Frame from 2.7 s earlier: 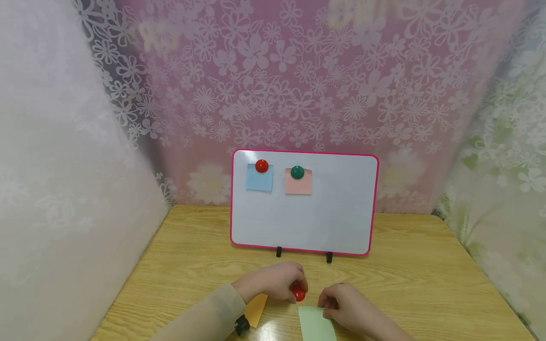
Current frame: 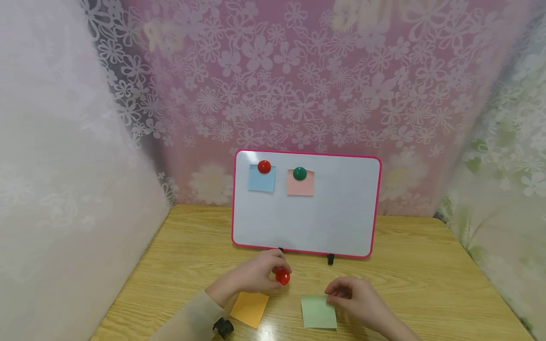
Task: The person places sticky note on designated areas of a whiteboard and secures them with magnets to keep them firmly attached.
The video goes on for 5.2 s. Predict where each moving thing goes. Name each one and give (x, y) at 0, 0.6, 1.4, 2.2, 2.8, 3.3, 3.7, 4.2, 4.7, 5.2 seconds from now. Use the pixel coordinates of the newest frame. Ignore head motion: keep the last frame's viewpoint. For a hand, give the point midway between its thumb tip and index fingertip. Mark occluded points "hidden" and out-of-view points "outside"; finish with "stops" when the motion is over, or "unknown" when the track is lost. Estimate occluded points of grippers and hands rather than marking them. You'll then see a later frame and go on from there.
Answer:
red round magnet: (282, 277) (280, 273) (272, 267) (264, 265) (262, 260) (256, 255) (252, 247) (253, 246) (252, 243) (253, 238)
light green sticky note: (318, 313) (318, 306) (317, 300) (308, 293) (302, 287) (296, 278) (293, 265) (289, 256) (282, 250) (277, 245)
left hand: (291, 279) (289, 276) (282, 270) (274, 268) (271, 264) (265, 258) (262, 251) (263, 248) (263, 246) (263, 241)
right hand: (331, 296) (333, 291) (333, 286) (323, 279) (317, 273) (312, 266) (308, 256) (304, 246) (298, 240) (293, 235)

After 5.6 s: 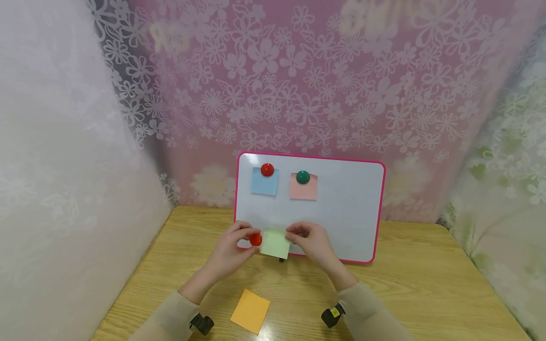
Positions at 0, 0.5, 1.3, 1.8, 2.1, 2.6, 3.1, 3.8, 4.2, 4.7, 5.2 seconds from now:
red round magnet: (256, 239) (255, 235) (255, 226) (255, 222) (256, 221) (257, 218) (259, 218) stops
light green sticky note: (276, 243) (271, 239) (265, 233) (263, 230) stops
left hand: (266, 241) (266, 238) (265, 227) (265, 223) (266, 221) (267, 218) (269, 217) stops
right hand: (291, 233) (287, 230) (280, 223) (278, 220) (277, 219) stops

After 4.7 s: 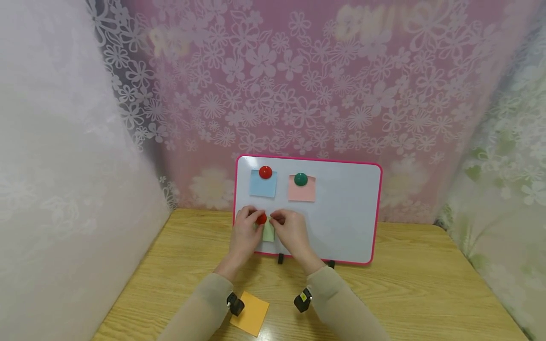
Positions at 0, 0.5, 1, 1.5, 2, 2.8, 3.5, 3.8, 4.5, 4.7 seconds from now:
left hand: (270, 217) (270, 217) (270, 217) (270, 217) (268, 220) (270, 228) (272, 240) (271, 244) (270, 256) (268, 260)
right hand: (276, 217) (278, 217) (278, 218) (279, 219) (283, 223) (288, 228) (294, 237) (297, 241) (308, 248) (310, 252)

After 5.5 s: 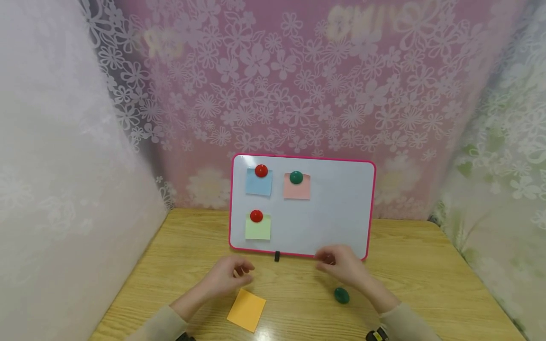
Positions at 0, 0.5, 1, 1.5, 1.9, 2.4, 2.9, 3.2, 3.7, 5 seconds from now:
left hand: (260, 274) (259, 280) (257, 286) (255, 291) stops
right hand: (321, 262) (335, 276) (341, 288) (344, 296) stops

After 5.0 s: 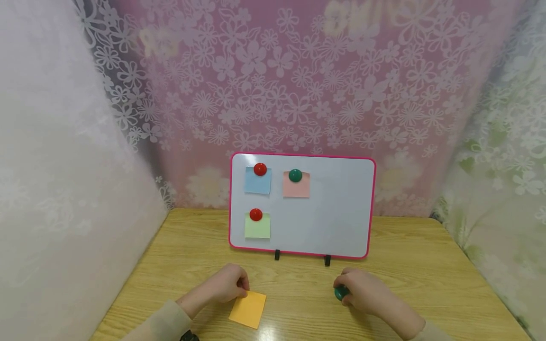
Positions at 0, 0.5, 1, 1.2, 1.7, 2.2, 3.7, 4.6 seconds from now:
orange sticky note: (247, 308) (248, 308) (249, 308) (250, 307) (254, 302) (255, 300) (264, 292) (271, 285)
green round magnet: (341, 293) (341, 293) (342, 292) (342, 293) (341, 293) (341, 292) (332, 287) (327, 282)
left hand: (252, 293) (252, 291) (253, 292) (254, 290) (258, 285) (258, 284) (265, 277) (272, 269)
right hand: (344, 297) (343, 297) (344, 296) (344, 297) (343, 297) (343, 297) (332, 288) (329, 285)

